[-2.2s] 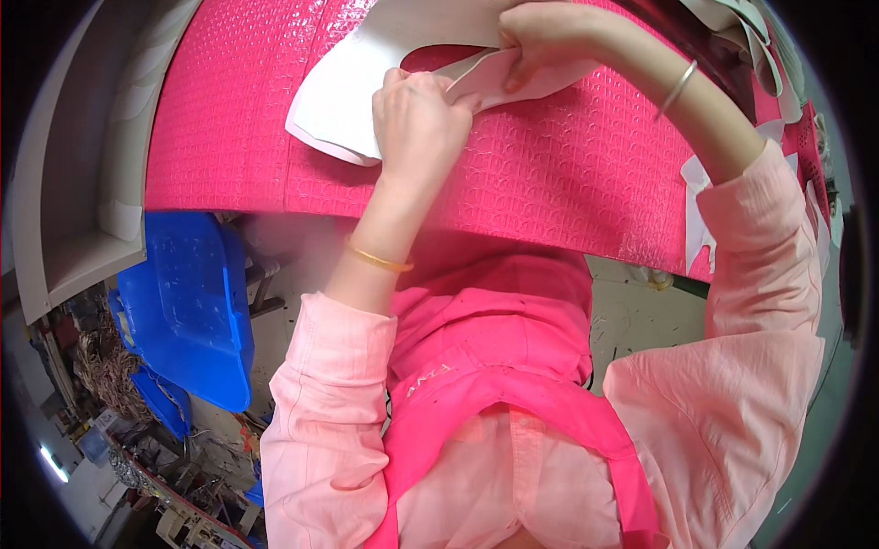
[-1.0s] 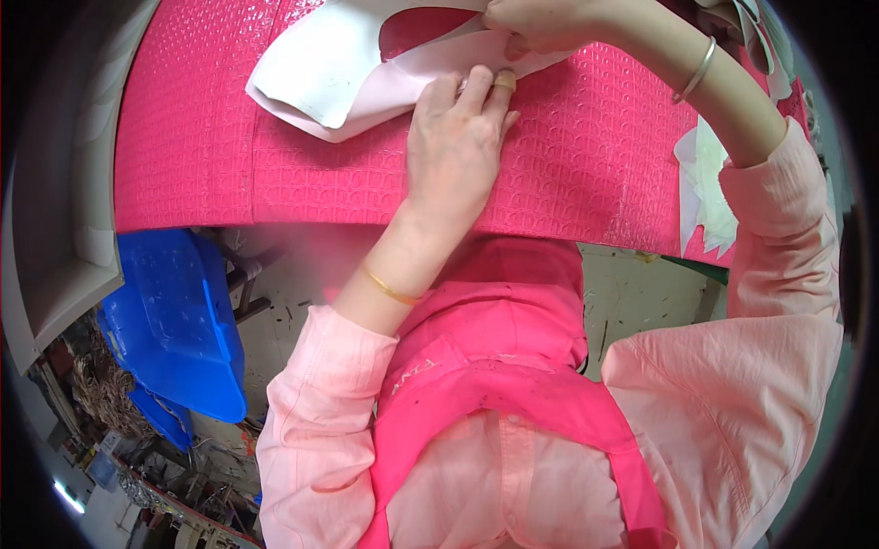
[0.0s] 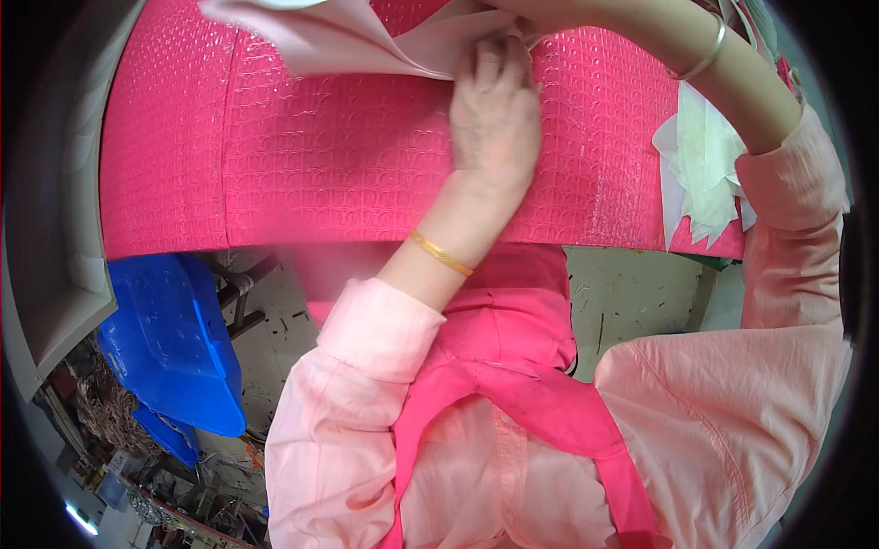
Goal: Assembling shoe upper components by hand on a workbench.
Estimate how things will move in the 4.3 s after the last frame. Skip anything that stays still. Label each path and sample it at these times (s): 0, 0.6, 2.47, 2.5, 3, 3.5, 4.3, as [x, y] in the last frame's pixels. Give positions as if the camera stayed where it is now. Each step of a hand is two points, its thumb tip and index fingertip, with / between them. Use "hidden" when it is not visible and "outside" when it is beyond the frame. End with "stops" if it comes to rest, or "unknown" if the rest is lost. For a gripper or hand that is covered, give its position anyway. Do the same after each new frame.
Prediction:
white shoe upper with pale pink lining: [378, 44] [476, 5] [410, 48] [412, 47] [428, 38] [408, 61] [394, 61]
left hand: [514, 84]/[505, 51] [500, 86]/[494, 81] [458, 150]/[444, 109] [461, 148]/[447, 107] [448, 134]/[450, 104] [423, 169]/[422, 129] [473, 139]/[462, 97]
right hand: [485, 30]/[464, 20] [554, 35]/[514, 15] [452, 69]/[437, 58] [456, 67]/[439, 54] [492, 65]/[466, 48] [438, 85]/[410, 70] [452, 85]/[449, 55]

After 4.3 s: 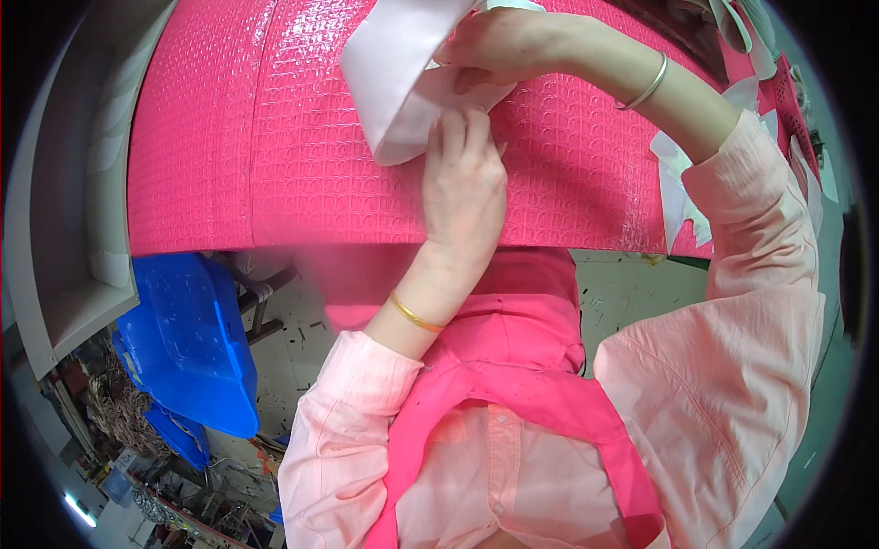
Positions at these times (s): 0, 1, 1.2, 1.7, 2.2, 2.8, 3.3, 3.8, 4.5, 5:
white shoe upper with pale pink lining: [419, 75] [430, 71] [429, 70] [444, 63] [454, 53] [421, 19] [410, 10] [513, 42] [526, 75] [495, 73]
left hand: [491, 149]/[480, 110] [514, 127]/[499, 92] [517, 120]/[503, 82] [548, 107]/[523, 77] [419, 185]/[411, 150] [381, 154]/[373, 119] [392, 150]/[387, 118] [522, 196]/[527, 153] [537, 218]/[544, 178] [539, 217]/[542, 176]
right hand: [472, 98]/[470, 70] [464, 50]/[445, 33] [465, 56]/[447, 45] [512, 64]/[497, 51] [497, 150]/[460, 97] [450, 136]/[427, 79] [456, 116]/[426, 78] [609, 172]/[614, 167] [616, 176]/[612, 166] [572, 155]/[569, 139]

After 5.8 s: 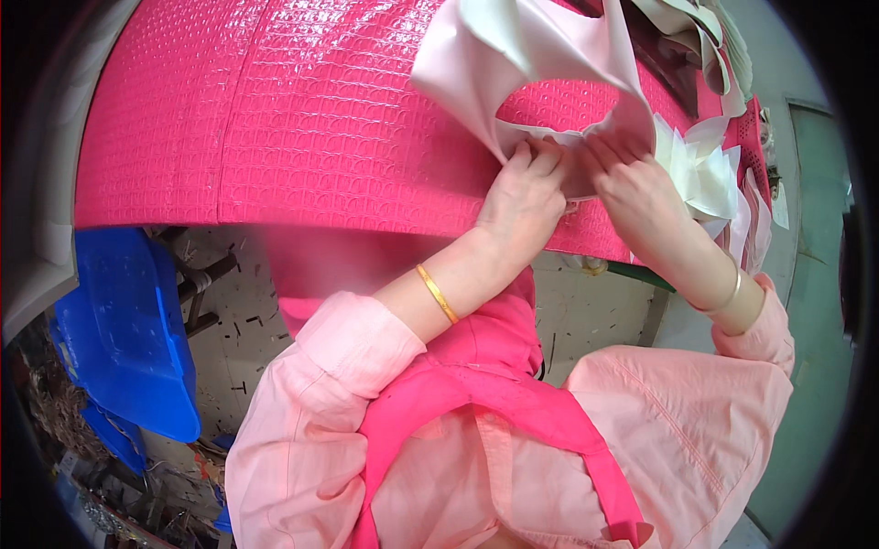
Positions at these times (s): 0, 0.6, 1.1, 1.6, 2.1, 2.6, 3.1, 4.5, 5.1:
white shoe upper with pale pink lining: [529, 66] [561, 35] [600, 145] [610, 48] [433, 58] [458, 61] [490, 68] [405, 152] [399, 153]
left hand: [548, 202]/[543, 175] [567, 187]/[567, 176] [499, 195]/[512, 152] [538, 159]/[537, 127] [350, 88]/[334, 37] outside/[393, 6] [372, 138]/[368, 133] [439, 227]/[425, 188] [428, 212]/[417, 169]
right hand: [601, 178]/[590, 156] [621, 183]/[608, 155] [578, 208]/[563, 162] [593, 177]/[579, 130] [472, 86]/[471, 58] [538, 114]/[533, 104] [553, 95]/[543, 87] [406, 123]/[378, 107] [395, 122]/[379, 103]

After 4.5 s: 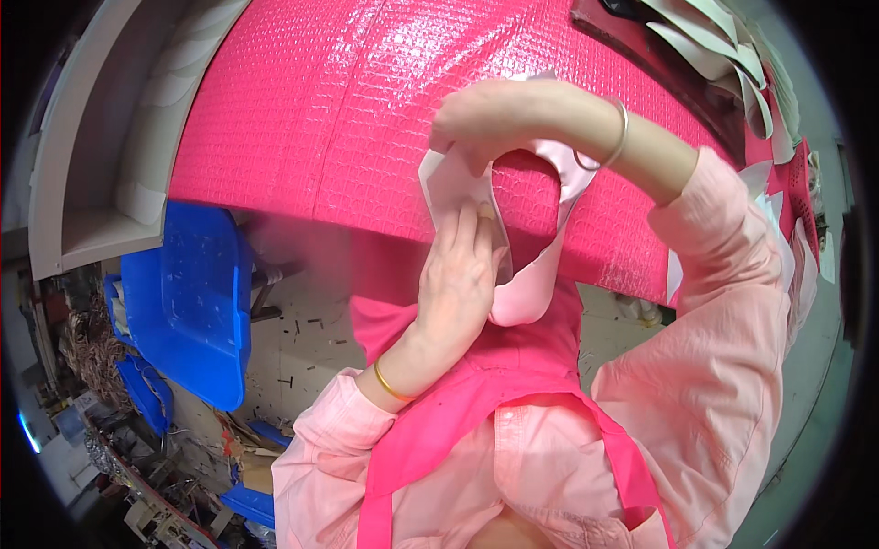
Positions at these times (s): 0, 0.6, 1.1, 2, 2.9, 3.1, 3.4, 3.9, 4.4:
white shoe upper with pale pink lining: [474, 185] [469, 186] [537, 255] [518, 129] [510, 231] [516, 231] [513, 229] [520, 230] [524, 231]
left hand: [496, 251]/[488, 217] [489, 239]/[483, 201] [488, 213]/[478, 178] [500, 178]/[489, 145] [510, 228]/[511, 194] [493, 219]/[491, 178] [493, 211]/[492, 171] [510, 188]/[509, 152] [532, 173]/[533, 146]
right hand: [476, 161]/[454, 145] [467, 159]/[455, 142] [488, 143]/[484, 134] [523, 91]/[509, 99] [538, 138]/[514, 128] [518, 135]/[504, 122] [501, 135]/[499, 117] [515, 130]/[515, 111] [547, 128]/[549, 115]

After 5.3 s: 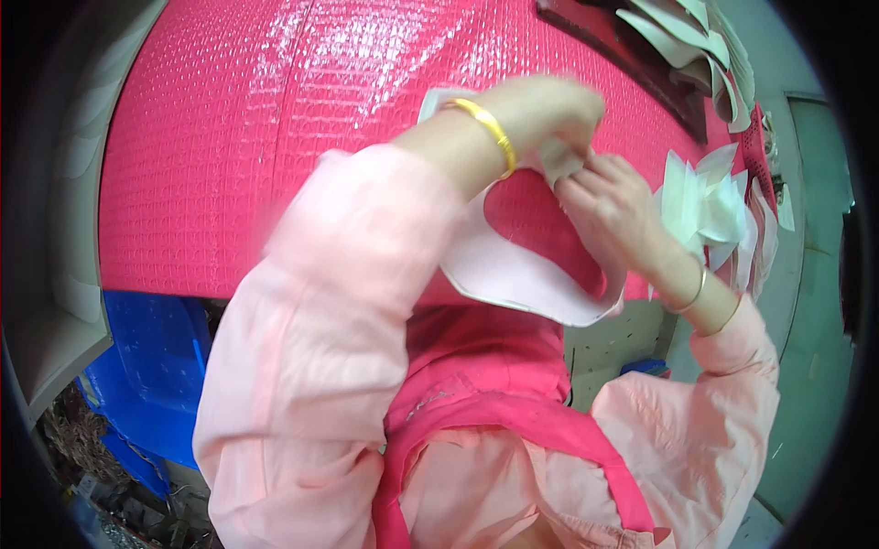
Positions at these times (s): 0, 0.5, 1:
white shoe upper with pale pink lining: [488, 254] [540, 272] [531, 261]
left hand: [571, 140]/[569, 125] [541, 182]/[540, 160] [521, 205]/[522, 168]
right hand: [579, 203]/[573, 190] [561, 183]/[561, 158] [540, 138]/[552, 129]

